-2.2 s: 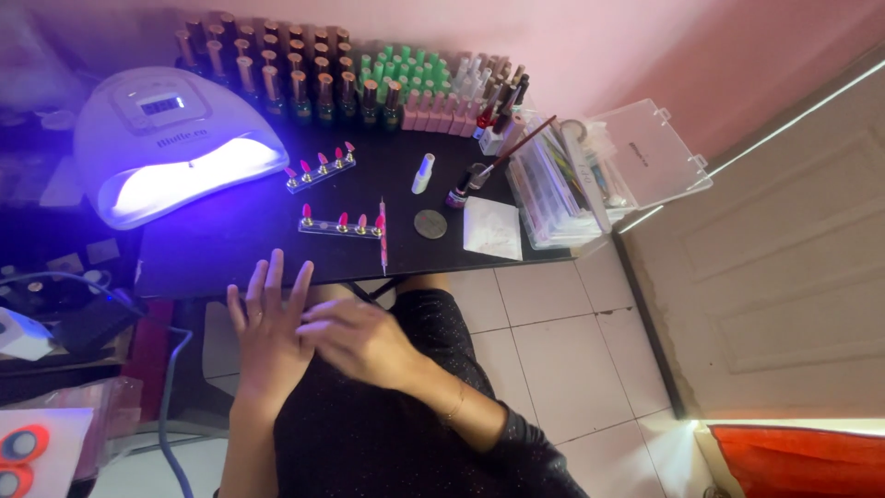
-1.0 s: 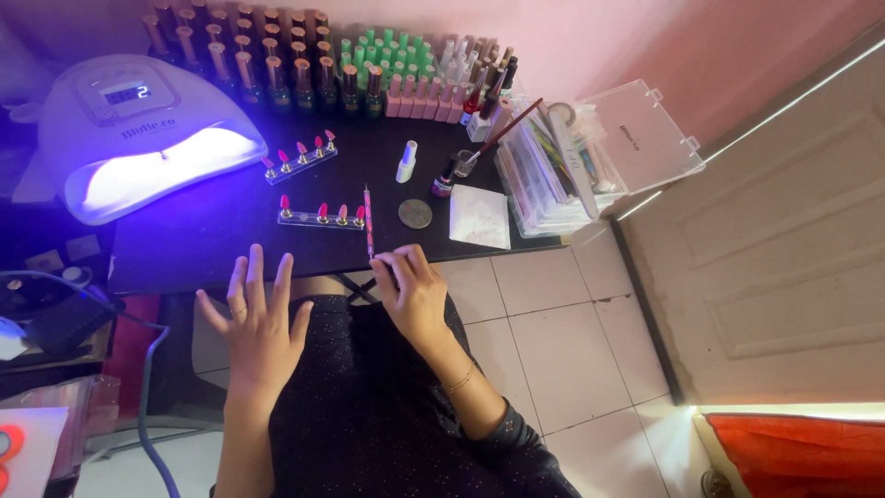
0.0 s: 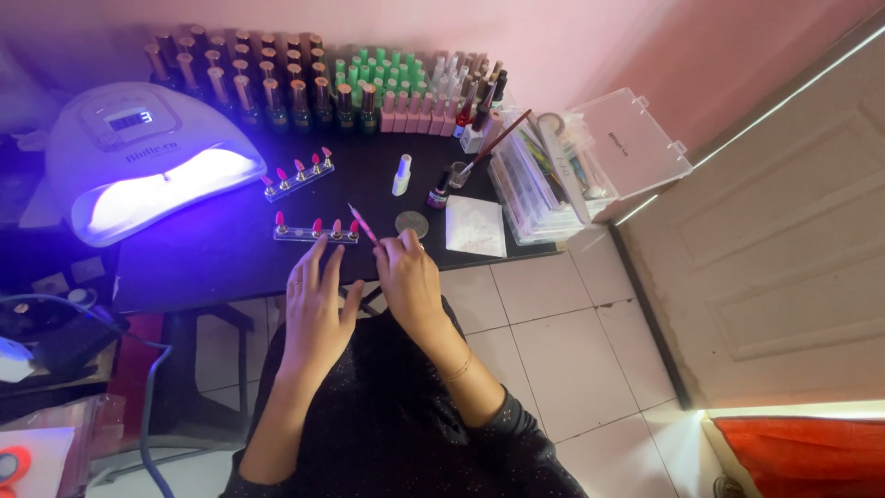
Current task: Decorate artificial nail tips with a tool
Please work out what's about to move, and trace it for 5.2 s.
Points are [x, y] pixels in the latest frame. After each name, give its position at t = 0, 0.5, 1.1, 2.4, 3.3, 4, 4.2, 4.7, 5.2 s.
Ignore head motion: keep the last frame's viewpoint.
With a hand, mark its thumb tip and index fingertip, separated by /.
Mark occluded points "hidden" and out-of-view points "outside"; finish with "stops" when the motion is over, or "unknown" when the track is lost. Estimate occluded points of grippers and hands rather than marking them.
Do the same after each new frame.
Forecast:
pink dotting tool: [369, 232] [429, 222] [455, 213] [415, 186] [413, 188] [414, 189] [413, 189] [449, 185] [429, 224]
pink nail tip on a small metal stand: [336, 228] [331, 231] [326, 237] [372, 210] [367, 208] [370, 213] [370, 213] [369, 204] [370, 200]
left hand: [362, 283]/[343, 251] [366, 264]/[343, 240] [343, 268]/[338, 244] [382, 263]/[380, 263] [378, 249]/[373, 246] [375, 249]/[378, 249] [376, 247]/[376, 251] [371, 236]/[376, 242] [374, 236]/[376, 239]
right hand: [375, 253]/[384, 248] [430, 248]/[425, 250] [439, 232]/[440, 227] [403, 214]/[411, 210] [401, 219]/[408, 214] [403, 217]/[410, 214] [402, 216]/[410, 215] [418, 207]/[420, 205] [393, 243]/[397, 239]

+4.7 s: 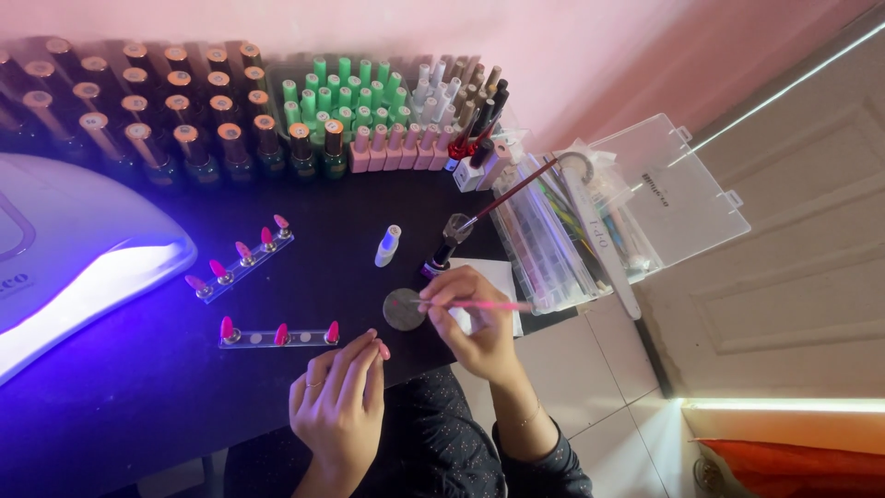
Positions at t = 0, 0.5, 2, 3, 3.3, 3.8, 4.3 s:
pink dotting tool: [477, 304] [458, 362] [448, 366] [446, 297] [448, 296] [451, 345] [446, 346]
right hand: [431, 308]/[433, 304] [404, 356]/[408, 350] [397, 356]/[401, 351] [411, 303]/[410, 300] [411, 302]/[411, 299] [405, 349]/[408, 348] [401, 351]/[404, 349]

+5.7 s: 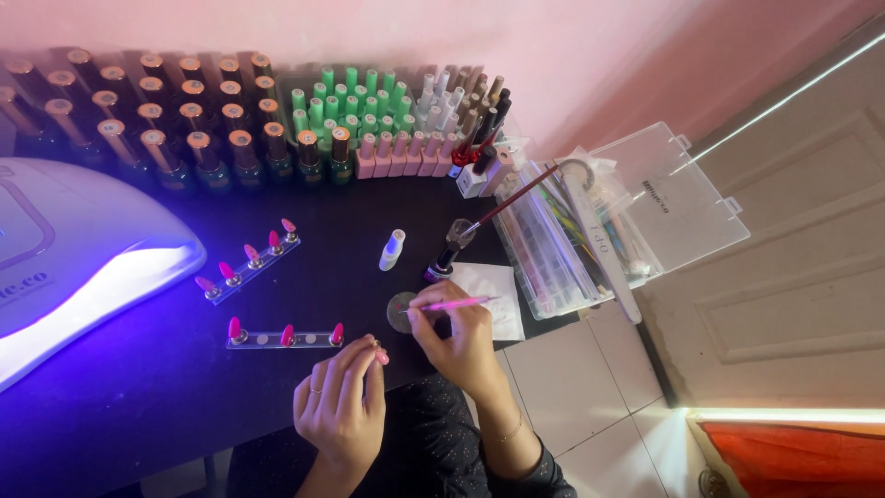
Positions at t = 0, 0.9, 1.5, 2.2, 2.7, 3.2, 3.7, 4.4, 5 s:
pink dotting tool: [449, 304] [456, 345] [445, 352] [446, 351] [455, 315] [444, 298] [458, 320] [448, 371] [448, 371]
right hand: [412, 310]/[412, 307] [408, 349]/[410, 348] [400, 359]/[400, 353] [401, 355]/[402, 352] [412, 320]/[412, 317] [411, 306]/[409, 302] [416, 323]/[414, 322] [400, 363]/[402, 360] [398, 366]/[402, 361]

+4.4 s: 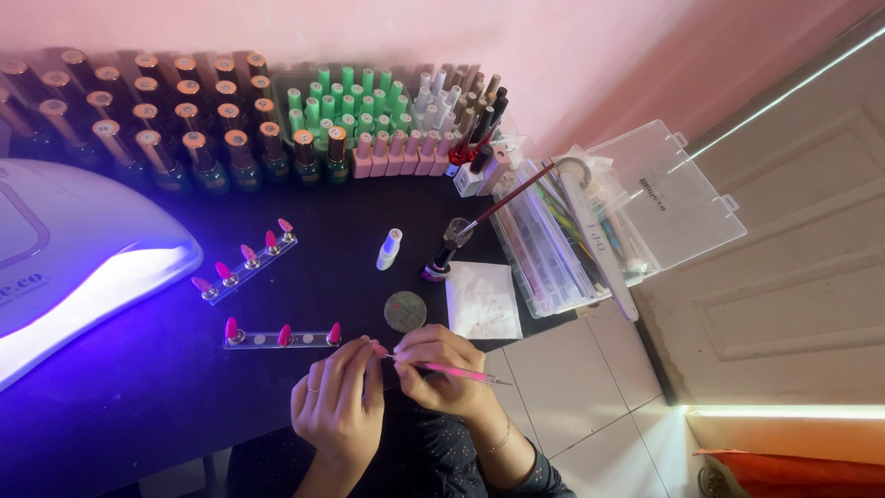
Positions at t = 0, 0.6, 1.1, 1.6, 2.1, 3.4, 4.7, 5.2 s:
pink dotting tool: [447, 369] [446, 369] [448, 369] [449, 368] [517, 320] [422, 254] [407, 327] [408, 333]
small white nail polish bottle: [389, 249] [389, 249] [389, 249] [389, 249] [389, 249] [391, 260] [372, 335] [370, 339]
right hand: [399, 362]/[400, 359] [397, 365]/[400, 359] [399, 364]/[402, 359] [401, 362]/[403, 359] [496, 286]/[477, 277] [383, 248]/[411, 248] [351, 348]/[389, 323] [369, 337]/[372, 325]

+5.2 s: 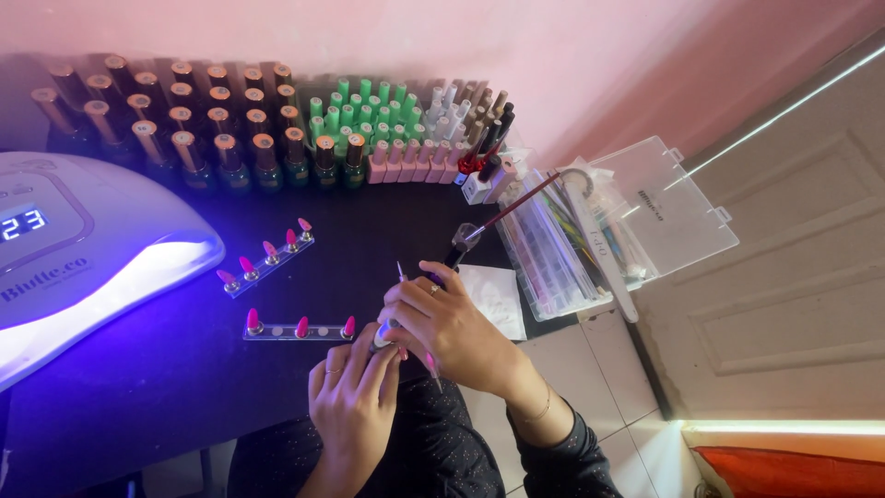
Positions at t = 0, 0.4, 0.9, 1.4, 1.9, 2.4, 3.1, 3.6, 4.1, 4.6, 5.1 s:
pink dotting tool: [420, 329] [426, 325] [426, 325] [419, 329] [412, 341] [422, 338] [427, 331] [421, 331] [446, 322] [456, 328] [420, 369]
pink nail tip on a small metal stand: [401, 353] [403, 354] [401, 354] [400, 353] [399, 352] [396, 351] [396, 353] [394, 354] [387, 358] [364, 322] [360, 315]
small white nail polish bottle: [383, 335] [383, 333] [380, 333] [377, 336] [372, 338] [377, 334] [379, 330] [372, 332] [367, 321] stops
left hand: [394, 346]/[395, 348] [394, 346]/[396, 347] [393, 349]/[393, 345] [388, 349]/[391, 342] [391, 349]/[392, 348] [391, 347]/[391, 348] [390, 347]/[388, 349] [390, 348]/[388, 347] [390, 352]/[385, 351] [369, 322]/[366, 326] [366, 317]/[362, 319]
right hand: [383, 331]/[386, 320] [374, 332]/[397, 322] [370, 336]/[397, 321] [373, 344]/[379, 305] [391, 336]/[369, 318] [390, 328]/[382, 315] [387, 326]/[394, 310] [381, 332]/[382, 309] [427, 301]/[411, 296] [437, 325]/[411, 310] [395, 359]/[389, 346]

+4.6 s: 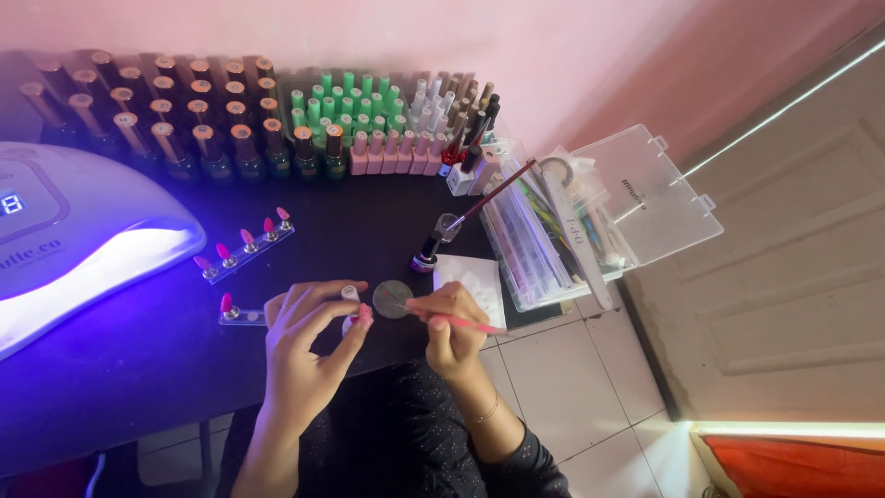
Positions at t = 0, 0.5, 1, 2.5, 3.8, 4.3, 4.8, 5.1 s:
pink dotting tool: [456, 321] [420, 361] [414, 366] [460, 346] [428, 380] [429, 377] [430, 377] [440, 372]
pink nail tip on a small metal stand: [365, 314] [361, 307] [361, 306] [371, 329] [353, 349] stops
left hand: [370, 314]/[367, 318] [367, 310]/[363, 312] [367, 307]/[362, 312] [376, 328]/[371, 334] [354, 335]/[352, 340] stops
right hand: [437, 317]/[413, 303] [396, 352]/[390, 339] [385, 353]/[379, 340] [454, 339]/[431, 331] [404, 379]/[394, 367] [402, 371]/[393, 363] [402, 371]/[390, 363] [417, 370]/[404, 358]

